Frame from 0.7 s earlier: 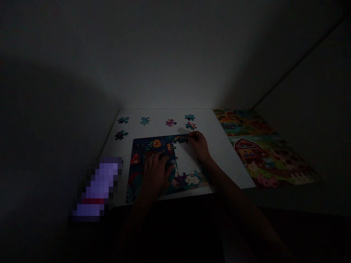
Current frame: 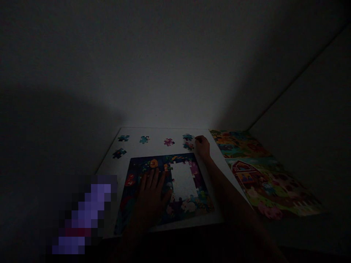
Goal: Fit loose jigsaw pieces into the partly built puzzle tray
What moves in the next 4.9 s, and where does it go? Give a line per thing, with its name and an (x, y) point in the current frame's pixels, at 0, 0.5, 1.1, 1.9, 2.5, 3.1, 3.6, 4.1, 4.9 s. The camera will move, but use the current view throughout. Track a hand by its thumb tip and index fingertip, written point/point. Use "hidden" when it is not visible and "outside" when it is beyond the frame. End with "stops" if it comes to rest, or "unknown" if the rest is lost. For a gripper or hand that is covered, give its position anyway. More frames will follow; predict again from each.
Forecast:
left hand: (169, 190)/(165, 172) (169, 189)/(165, 173) (165, 188)/(165, 177) (163, 187)/(166, 179) (162, 187)/(165, 179) (165, 188)/(166, 180) stops
right hand: (196, 141)/(194, 139) (191, 143)/(191, 142) (188, 143)/(190, 143) (199, 143)/(196, 140) (197, 143)/(193, 141) (190, 144)/(192, 143) stops

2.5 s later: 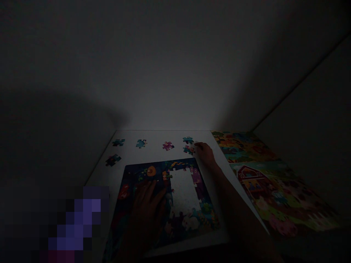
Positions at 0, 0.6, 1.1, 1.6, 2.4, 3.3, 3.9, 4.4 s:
right hand: (199, 147)/(195, 145) (192, 149)/(193, 147) (191, 149)/(193, 148) (191, 149)/(194, 148) (190, 148)/(191, 148) (189, 150)/(190, 149) (190, 151)/(189, 150) (182, 151)/(181, 150)

